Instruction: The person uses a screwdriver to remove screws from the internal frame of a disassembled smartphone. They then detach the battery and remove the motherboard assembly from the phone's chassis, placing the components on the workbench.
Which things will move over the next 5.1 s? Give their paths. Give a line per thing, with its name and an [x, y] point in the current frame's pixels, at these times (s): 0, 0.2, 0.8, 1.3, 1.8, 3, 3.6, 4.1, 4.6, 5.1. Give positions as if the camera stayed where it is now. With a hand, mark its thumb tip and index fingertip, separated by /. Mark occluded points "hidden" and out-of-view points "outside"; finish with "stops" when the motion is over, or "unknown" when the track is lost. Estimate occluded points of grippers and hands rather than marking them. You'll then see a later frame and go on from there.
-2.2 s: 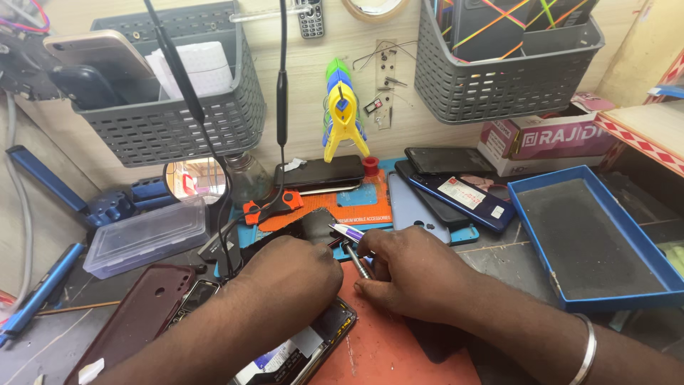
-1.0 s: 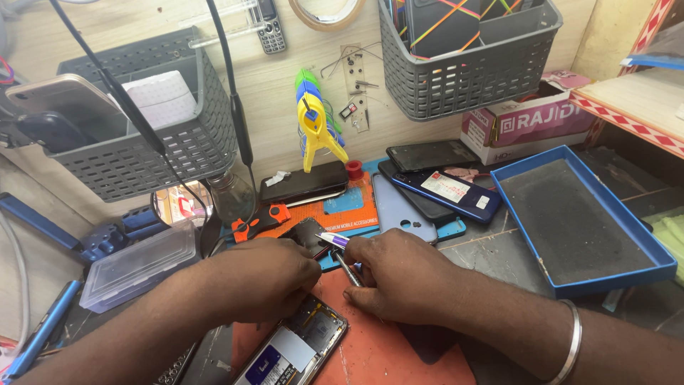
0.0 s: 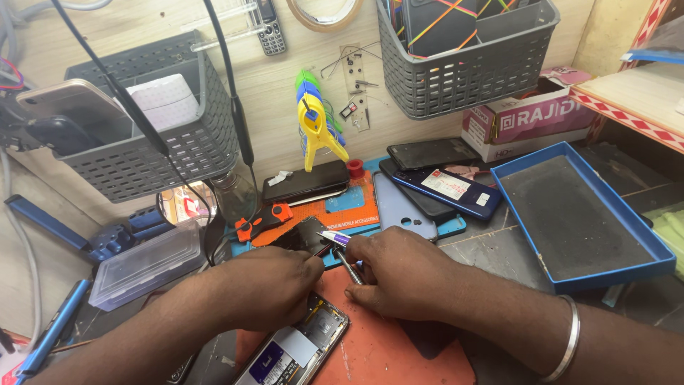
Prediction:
opened smartphone with exposed battery: [293, 345] [293, 345] [293, 345] [293, 345] [290, 339] [287, 319] [302, 342] [286, 349] stops
silver precision screwdriver: [351, 268] [351, 267] [349, 268] [349, 270] [347, 271] [357, 282] [374, 238] [337, 257] [337, 261] [339, 270]
left hand: [299, 301]/[297, 287] [301, 292]/[298, 277] [305, 293]/[300, 284] [302, 304]/[273, 294] [310, 365]/[276, 327] [286, 280]/[304, 271] [279, 265]/[335, 275] [260, 269]/[316, 280] stops
right hand: [354, 298]/[362, 272] [355, 299]/[359, 271] [353, 300]/[361, 272] [354, 304]/[353, 267] [355, 303]/[359, 270] [382, 292]/[382, 287] [371, 265]/[363, 203] [336, 268]/[340, 240] [334, 269]/[339, 245] [345, 283]/[348, 262]

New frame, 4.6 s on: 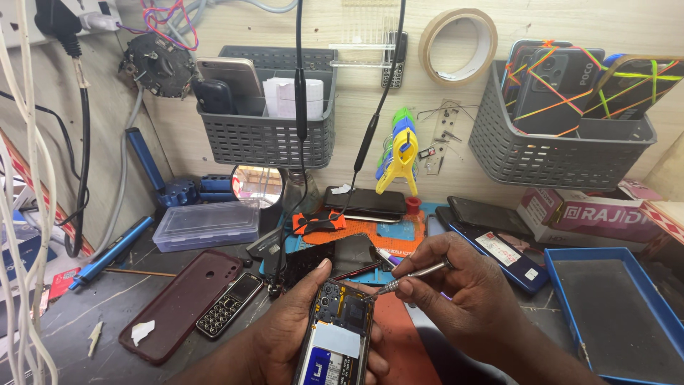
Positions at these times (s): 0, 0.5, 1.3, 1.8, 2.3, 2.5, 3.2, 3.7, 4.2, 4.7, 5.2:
silver precision screwdriver: [408, 280] [399, 289] [400, 289] [398, 291] [397, 289] [399, 285] [404, 282] [402, 284] [402, 284] [403, 283] [406, 290]
right hand: [405, 286]/[413, 266] [403, 303]/[408, 285] [411, 296]/[402, 277] [407, 291]/[406, 284] [395, 304]/[401, 269] [403, 295]/[397, 264] [410, 293]/[403, 269] stops

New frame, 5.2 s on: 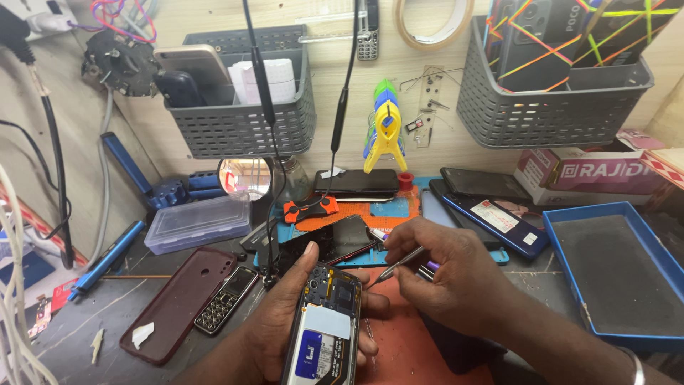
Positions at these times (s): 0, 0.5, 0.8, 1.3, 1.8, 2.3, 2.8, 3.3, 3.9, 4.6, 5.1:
opened smartphone with exposed battery: [324, 328] [324, 327] [326, 327] [325, 327] [329, 327] [333, 332] [337, 334] [336, 336] [335, 336] [337, 336] [328, 330]
silver precision screwdriver: [395, 267] [404, 251] [405, 247] [397, 264] [394, 265] [387, 266] [384, 268] [386, 269] [384, 269] [387, 265] [406, 269]
left hand: [306, 243]/[368, 277] [299, 239]/[359, 277] [303, 244]/[362, 282] [308, 245]/[366, 283] [307, 245]/[368, 284] [320, 254]/[373, 288] [325, 255]/[370, 290] [325, 254]/[370, 289] [325, 255]/[369, 290] [326, 254]/[370, 288] [317, 248]/[373, 279]
right hand: [404, 271]/[393, 248] [402, 259]/[400, 234] [402, 253]/[407, 229] [399, 265]/[401, 253] [399, 268]/[400, 253] [393, 269]/[399, 255] [387, 273]/[393, 249] [394, 274]/[398, 255] [398, 277]/[388, 252] [386, 276]/[393, 241] [414, 274]/[406, 245]

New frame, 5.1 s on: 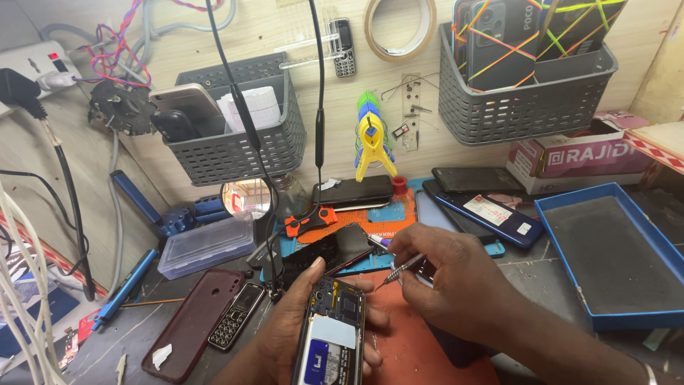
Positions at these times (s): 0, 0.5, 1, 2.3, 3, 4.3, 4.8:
silver precision screwdriver: [399, 272] [396, 274] [366, 291] [356, 302] [360, 303] [362, 294] [364, 295]
left hand: [315, 260]/[370, 285] [316, 257]/[375, 288] [322, 260]/[372, 298] [323, 265]/[369, 299] [326, 263]/[371, 307] [323, 262]/[369, 298] [323, 262]/[369, 295]
right hand: [407, 276]/[396, 249] [401, 277]/[397, 252] [374, 298]/[380, 278] [377, 312]/[359, 283] [371, 310]/[362, 280] [376, 306]/[365, 286] [376, 307]/[367, 287]

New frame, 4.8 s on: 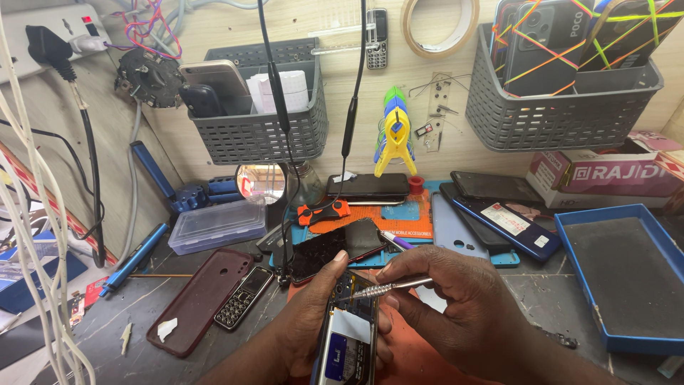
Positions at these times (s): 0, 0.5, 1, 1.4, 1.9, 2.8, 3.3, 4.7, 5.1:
opened smartphone with exposed battery: [347, 330] [347, 330] [344, 327] [344, 327] stops
silver precision screwdriver: [385, 288] [385, 289] [412, 283] [413, 280] [410, 283] [402, 286] [407, 286] [418, 275] [403, 289]
left hand: [339, 252]/[385, 289] [340, 251]/[384, 289] [334, 246]/[383, 283] [330, 245]/[379, 288] [342, 239]/[386, 286] [335, 238]/[379, 282] stops
right hand: [396, 300]/[388, 279] [397, 301]/[390, 281] [416, 287]/[410, 262] [417, 284]/[411, 265] [417, 289]/[410, 272] [396, 300]/[403, 263] [410, 279]/[405, 267] [429, 281]/[418, 266] [414, 298]/[407, 281]

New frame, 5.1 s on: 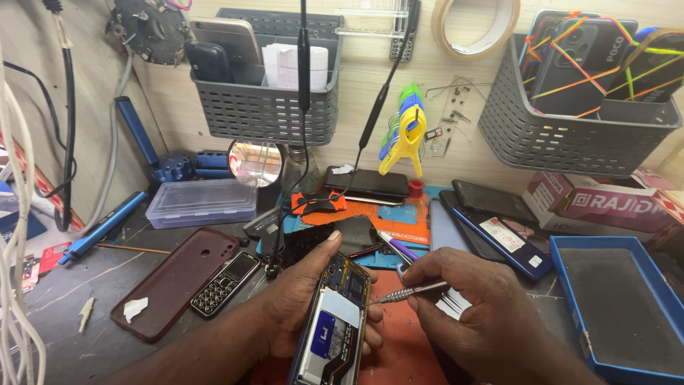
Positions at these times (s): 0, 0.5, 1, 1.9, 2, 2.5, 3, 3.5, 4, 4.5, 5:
silver precision screwdriver: [407, 293] [417, 287] [413, 283] [394, 292] [395, 293] [390, 296] [393, 295] [422, 287] [398, 293] stops
right hand: [418, 304]/[412, 286] [425, 294]/[423, 277] [417, 294]/[417, 275] [403, 298]/[406, 285] [403, 300]/[406, 285] [405, 316]/[400, 277] [411, 311]/[399, 279] [435, 294]/[422, 274] [417, 305]/[407, 286] [415, 305]/[406, 288] [410, 306]/[405, 286]

